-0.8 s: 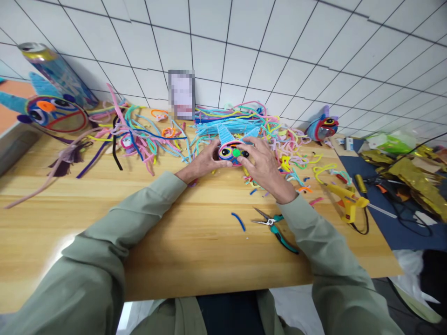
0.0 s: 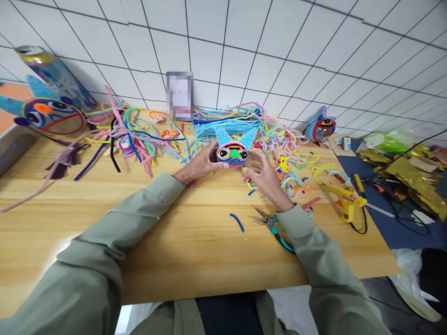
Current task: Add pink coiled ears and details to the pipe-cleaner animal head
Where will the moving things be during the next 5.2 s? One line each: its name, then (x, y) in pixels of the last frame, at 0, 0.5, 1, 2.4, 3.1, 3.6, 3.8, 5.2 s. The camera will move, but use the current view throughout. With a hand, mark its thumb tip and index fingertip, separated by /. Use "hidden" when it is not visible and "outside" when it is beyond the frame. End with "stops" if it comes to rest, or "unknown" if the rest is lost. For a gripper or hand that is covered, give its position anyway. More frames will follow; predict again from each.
left hand: (231, 168)/(230, 145) (231, 169)/(230, 145) (210, 126)/(207, 123) (221, 206)/(221, 213) (220, 209)/(217, 217) (222, 211)/(223, 218) (218, 207)/(219, 217) unknown
right hand: (243, 168)/(248, 151) (240, 169)/(242, 152) (293, 153)/(293, 156) (223, 206)/(224, 204) (222, 210)/(221, 212) (221, 208)/(222, 211) (221, 214)/(218, 212) (243, 166)/(247, 148)

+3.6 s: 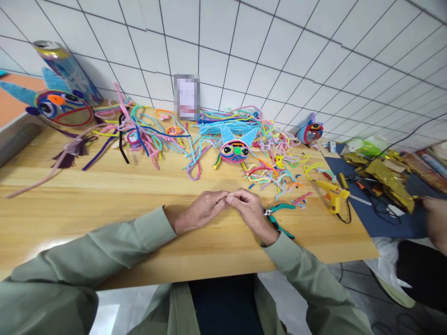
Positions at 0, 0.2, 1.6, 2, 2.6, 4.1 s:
right hand: (226, 197)/(226, 201) (226, 202)/(223, 201) (244, 162)/(247, 146) (242, 162)/(243, 150) (257, 162)/(257, 150) (273, 195)/(263, 192)

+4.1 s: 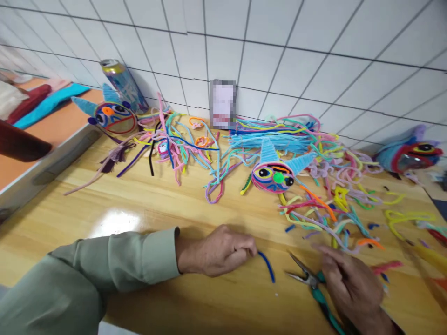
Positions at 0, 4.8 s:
left hand: (246, 251)/(248, 261) (282, 293)/(260, 280)

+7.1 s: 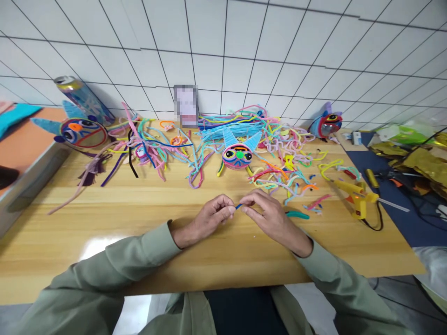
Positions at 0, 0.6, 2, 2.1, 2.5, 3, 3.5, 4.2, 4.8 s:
short dark blue pipe cleaner: (238, 206) (238, 202) (241, 202) (243, 203) (243, 208) (244, 206) (246, 212) stops
left hand: (237, 208)/(230, 213) (236, 207)/(234, 214) (232, 206)/(229, 216) (233, 208)/(230, 218) (233, 212)/(232, 220) (239, 213)/(234, 226) (238, 221)/(237, 225) (242, 220)/(233, 224) (241, 219)/(229, 224)
right hand: (243, 205)/(241, 207) (245, 202)/(238, 203) (248, 205)/(248, 201) (247, 204)/(247, 202) (247, 207)/(248, 209) (249, 202)/(249, 203) (251, 203)/(251, 205) (242, 205)/(246, 208) (244, 202)/(247, 206)

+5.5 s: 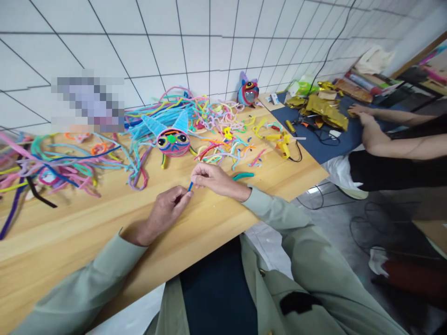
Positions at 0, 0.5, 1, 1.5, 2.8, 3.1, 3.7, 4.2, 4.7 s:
short dark blue pipe cleaner: (191, 186) (191, 192) (199, 196) stops
yellow hot glue gun: (281, 140) (281, 140) (283, 139) (290, 134) (322, 134) (321, 135) (331, 139) (332, 139) (310, 140)
bunch of yellow and teal pipe-cleaner scraps: (267, 128) (267, 128) (267, 128) (267, 128) (274, 125) (264, 121) (247, 114) stops
left hand: (190, 193)/(185, 202) (190, 196)/(181, 204) (189, 196)/(188, 200) (190, 195)/(189, 201) (267, 122)/(268, 123) (267, 124)/(265, 125) (285, 133)/(291, 129) (287, 131)/(287, 124) (272, 129)/(273, 134)
right hand: (188, 180)/(194, 181) (257, 159)/(258, 163) (278, 145)/(283, 147) (285, 141)/(287, 145) (313, 141)/(313, 140) (313, 142)/(314, 140) (321, 144)/(320, 144) (321, 145)/(320, 146) (304, 144)/(303, 146)

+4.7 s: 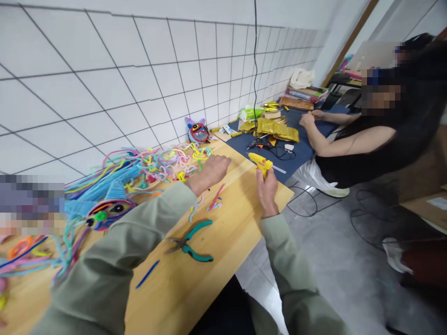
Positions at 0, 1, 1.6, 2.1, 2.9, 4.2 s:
yellow hot glue gun: (262, 165) (241, 169) (233, 172) stops
left hand: (222, 165)/(227, 167) (144, 299)/(152, 304) (147, 302)/(149, 313) (146, 300)/(147, 312) (149, 298)/(152, 306) (148, 302)/(151, 309)
right hand: (259, 169)/(261, 169) (242, 177)/(251, 171) (179, 184)/(195, 190) (190, 183)/(207, 191) (185, 187)/(201, 196) (187, 188)/(203, 195)

